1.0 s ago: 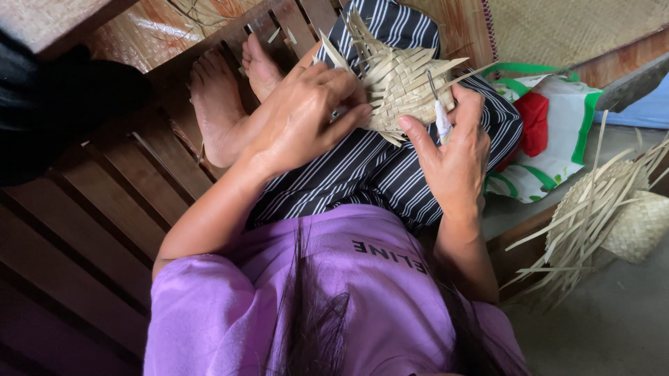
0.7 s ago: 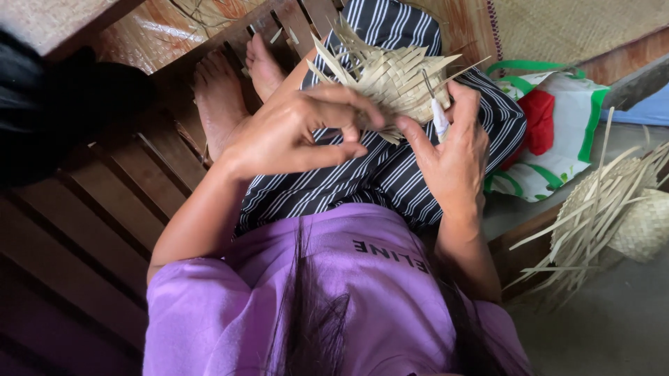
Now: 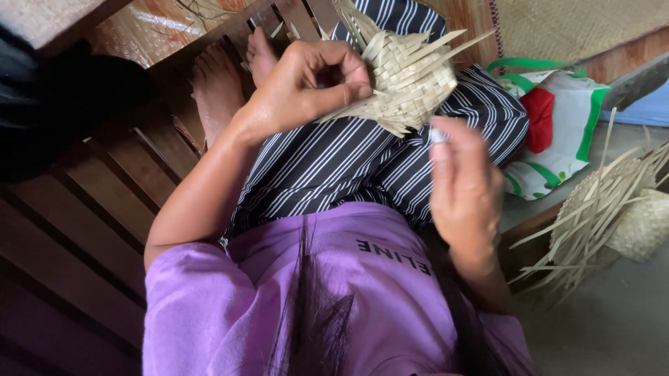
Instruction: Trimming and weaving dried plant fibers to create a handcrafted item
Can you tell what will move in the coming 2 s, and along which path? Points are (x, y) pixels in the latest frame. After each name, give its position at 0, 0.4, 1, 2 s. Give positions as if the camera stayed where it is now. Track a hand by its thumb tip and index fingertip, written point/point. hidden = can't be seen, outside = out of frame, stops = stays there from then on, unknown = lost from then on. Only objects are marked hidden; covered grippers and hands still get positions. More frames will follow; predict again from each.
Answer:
white-handled metal pick tool: (437, 134) (411, 136) (408, 135) hidden
left hand: (364, 88)/(363, 91) (374, 96)/(369, 78) (389, 93)/(380, 98) (392, 97)/(383, 110)
right hand: (444, 143)/(441, 118) (416, 146)/(411, 112) (414, 143)/(407, 105) (418, 154)/(406, 118)

